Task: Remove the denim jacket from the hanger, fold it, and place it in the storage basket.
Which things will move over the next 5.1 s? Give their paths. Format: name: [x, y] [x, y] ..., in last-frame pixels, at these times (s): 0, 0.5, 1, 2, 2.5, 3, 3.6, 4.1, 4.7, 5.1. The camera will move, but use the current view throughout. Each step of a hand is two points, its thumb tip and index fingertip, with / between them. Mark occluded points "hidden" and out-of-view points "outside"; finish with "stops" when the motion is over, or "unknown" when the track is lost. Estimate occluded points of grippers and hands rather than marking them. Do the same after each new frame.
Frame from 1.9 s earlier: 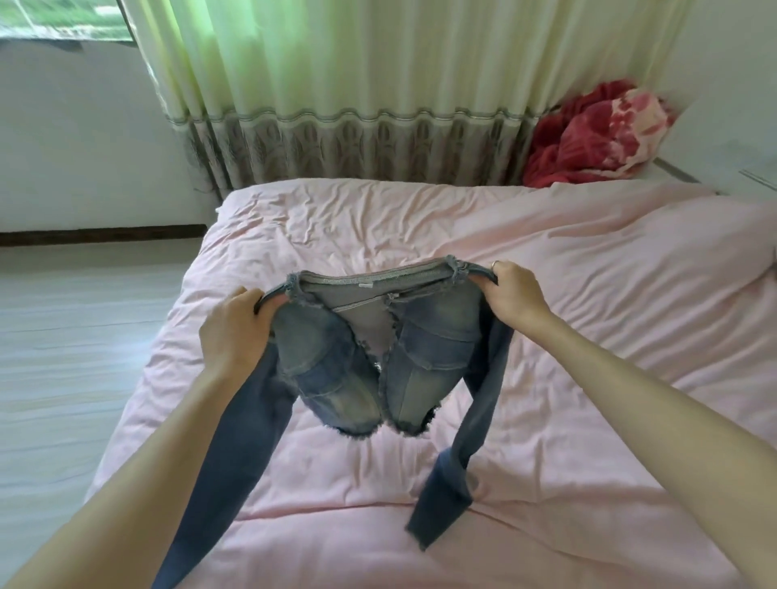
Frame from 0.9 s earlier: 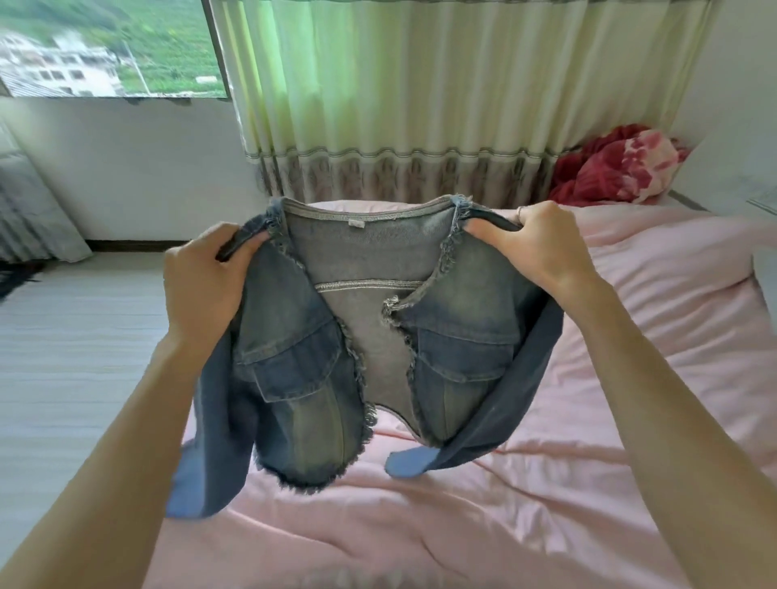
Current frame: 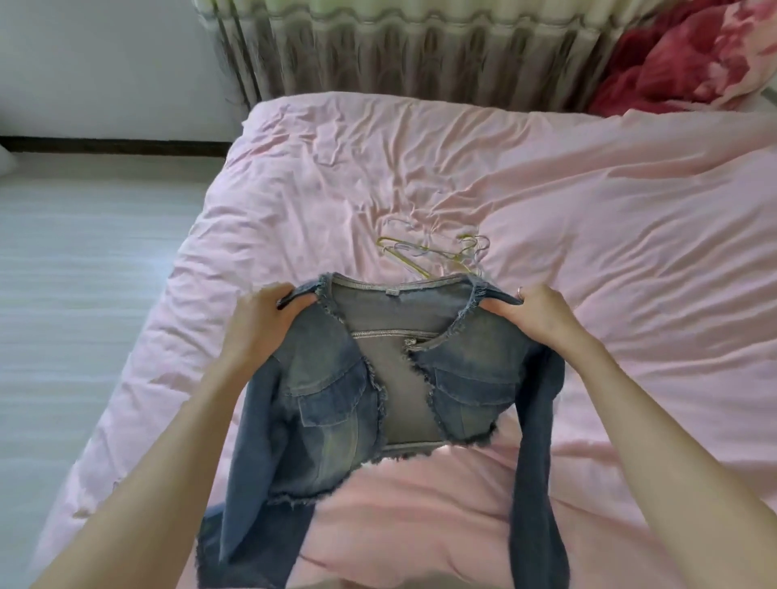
blue denim jacket: [395, 376] [391, 329] [394, 323] [403, 326] [399, 324] [395, 325] [386, 328] [381, 329] stops
left hand: [308, 293]/[287, 318] [332, 252]/[325, 256] [344, 263]/[343, 258] [392, 308]/[392, 310] [400, 390]/[385, 366] [375, 358]/[376, 361] [299, 349]/[295, 348] [272, 345]/[264, 344] [303, 376]/[304, 390] [291, 388]/[293, 403]
right hand: [479, 300]/[523, 316] [445, 255]/[468, 266] [434, 252]/[437, 255] [424, 293]/[427, 297] [408, 277]/[410, 282] [420, 353]/[420, 362] [382, 360]/[391, 367] [377, 364]/[391, 372] [371, 369]/[374, 373] [390, 378]/[387, 387]

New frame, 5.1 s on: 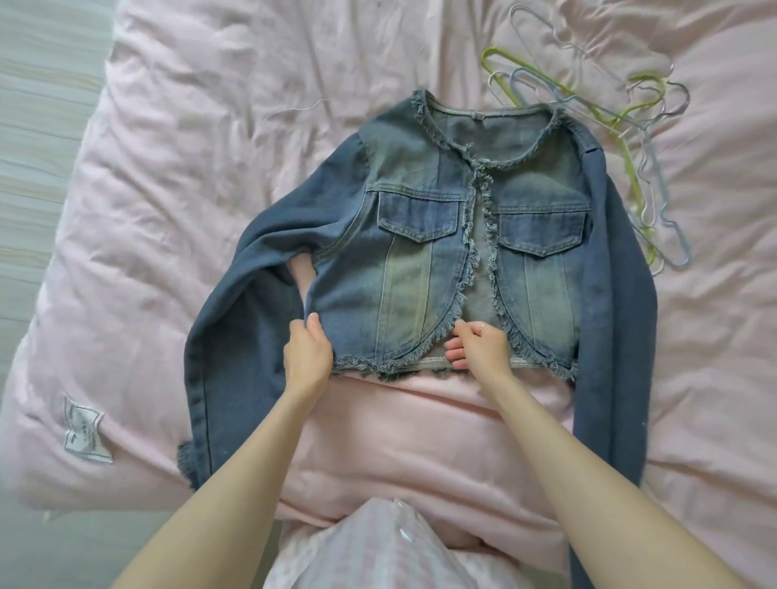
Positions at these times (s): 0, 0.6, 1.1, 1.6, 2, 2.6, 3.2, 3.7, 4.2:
blue denim jacket: [461, 249] [464, 253] [478, 263] [469, 253] [486, 251] [479, 253] [493, 261] [478, 252] [480, 241]
left hand: [309, 312]/[311, 327] [445, 363]/[448, 340] [511, 371]/[530, 322] [497, 367]/[521, 322] [504, 367]/[516, 318] [499, 386]/[518, 360] [494, 313]/[494, 300] [500, 211]/[479, 228] [503, 189]/[473, 205]
right hand: [458, 320]/[451, 334] [619, 376]/[661, 371] [764, 348]/[752, 337] [607, 362]/[608, 333] [639, 328]/[634, 332] [631, 366]/[629, 360] [713, 353]/[687, 323] [607, 202]/[617, 204] [630, 178]/[632, 193]

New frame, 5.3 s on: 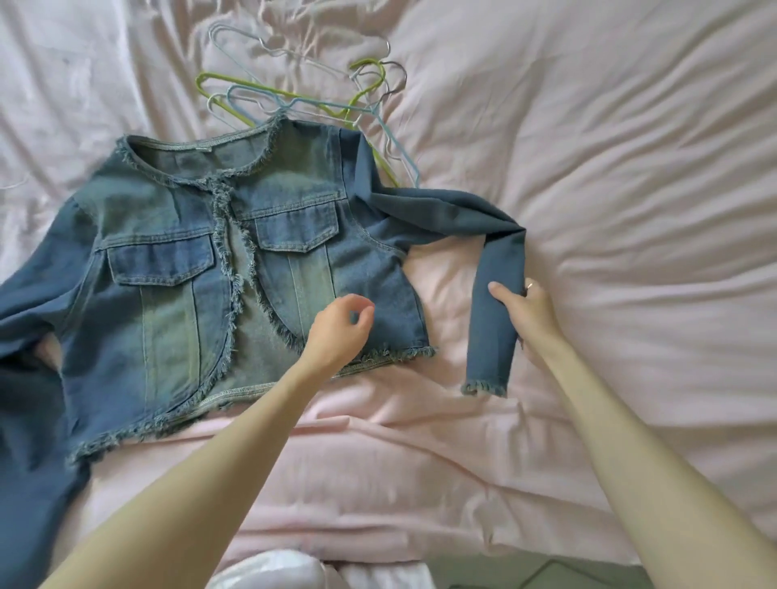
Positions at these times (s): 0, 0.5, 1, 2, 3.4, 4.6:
blue denim jacket: [237, 279] [228, 283] [224, 279] [215, 282] [208, 282] [232, 275]
left hand: [369, 306]/[372, 306] [320, 319]/[328, 333] [208, 349]/[190, 341] [51, 413]/[55, 398] [9, 386]/outside [140, 307]/[123, 323]
right hand: [489, 284]/[493, 283] [468, 274]/[437, 294] [372, 266]/[368, 273] [365, 253]/[354, 268] [349, 237]/[364, 216] [300, 267]/[319, 237]

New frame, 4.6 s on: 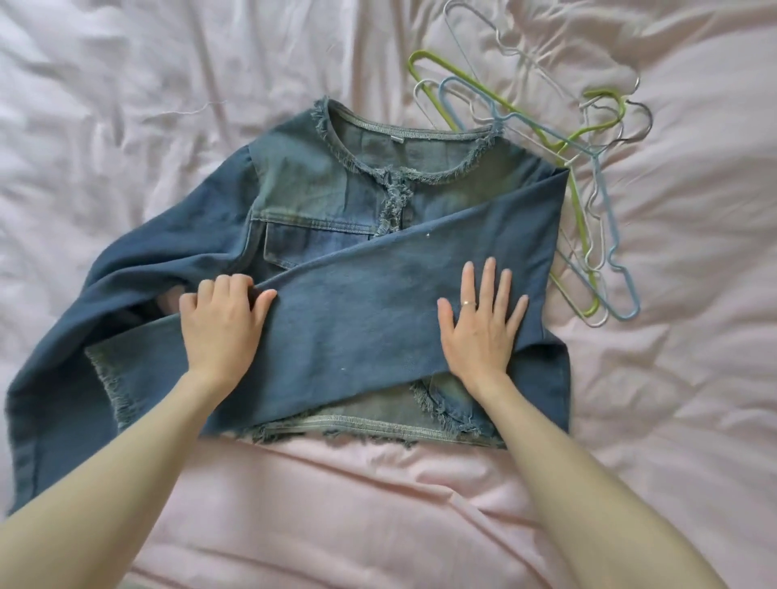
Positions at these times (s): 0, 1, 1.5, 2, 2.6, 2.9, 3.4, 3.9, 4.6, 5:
blue denim jacket: [370, 285] [349, 302] [357, 299] [367, 300] [345, 313] [259, 330] [290, 310] [229, 325] [263, 304] [257, 283]
left hand: [270, 291]/[243, 297] [372, 305]/[366, 300] [334, 351]/[303, 301] [318, 372]/[316, 336] [61, 376]/[48, 372] outside outside outside outside outside
right hand: [444, 302]/[469, 272] [431, 300]/[390, 307] [436, 320]/[431, 301] [379, 374]/[380, 332] [232, 369]/[247, 325] [200, 314]/[227, 285] [66, 340]/[78, 290] [36, 324]/[27, 260] [65, 283]/[83, 243] [79, 216]/[95, 219]

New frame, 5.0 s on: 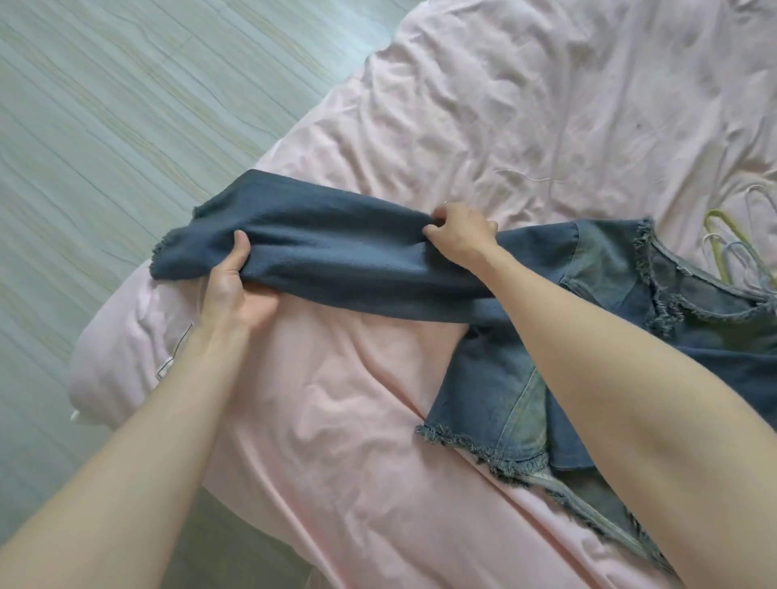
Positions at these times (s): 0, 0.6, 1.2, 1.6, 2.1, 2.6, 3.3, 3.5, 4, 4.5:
blue denim jacket: [607, 352] [607, 373] [705, 447] [706, 440] [653, 411] [652, 411] [642, 403] [640, 398] [636, 395] [659, 404]
left hand: [254, 223]/[272, 224] [224, 227]/[237, 226] [686, 266]/[684, 312] outside [663, 522]/[700, 522] [691, 577]/[710, 555] [502, 375]/[513, 317] [492, 338]/[484, 325] [536, 375]/[551, 337] [581, 426]/[594, 397]
right hand: [432, 222]/[431, 226] [417, 282]/[434, 261] outside/[692, 304] outside [773, 558]/[767, 551] outside outside outside outside outside

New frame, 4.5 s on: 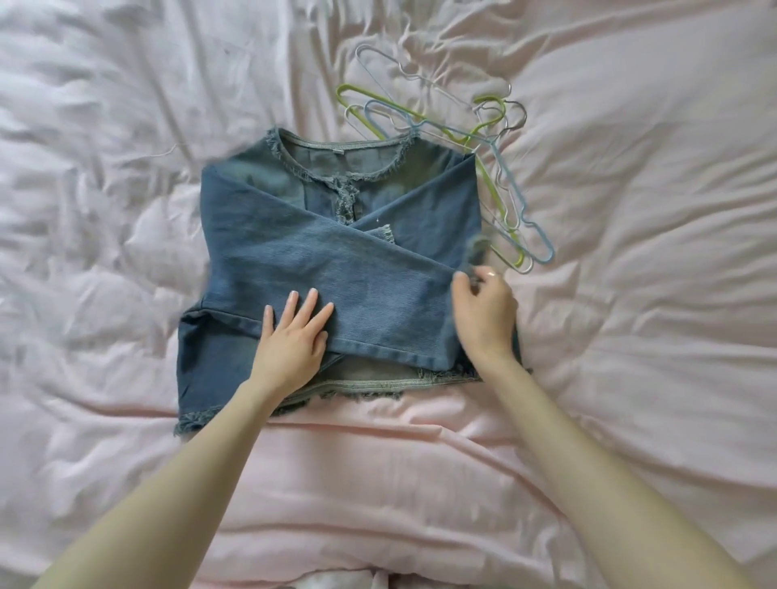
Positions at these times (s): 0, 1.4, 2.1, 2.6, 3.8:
blue denim jacket: [346, 273] [357, 273] [438, 263] [432, 265] [453, 363]
left hand: [323, 327]/[329, 297] [269, 252]/[271, 252] [432, 280]/[445, 265] [384, 316]/[367, 322] [386, 391]/[381, 407]
right hand: [466, 269]/[461, 273] [367, 281]/[365, 273] [480, 319]/[476, 318] [502, 305]/[499, 307] [522, 403]/[527, 425]

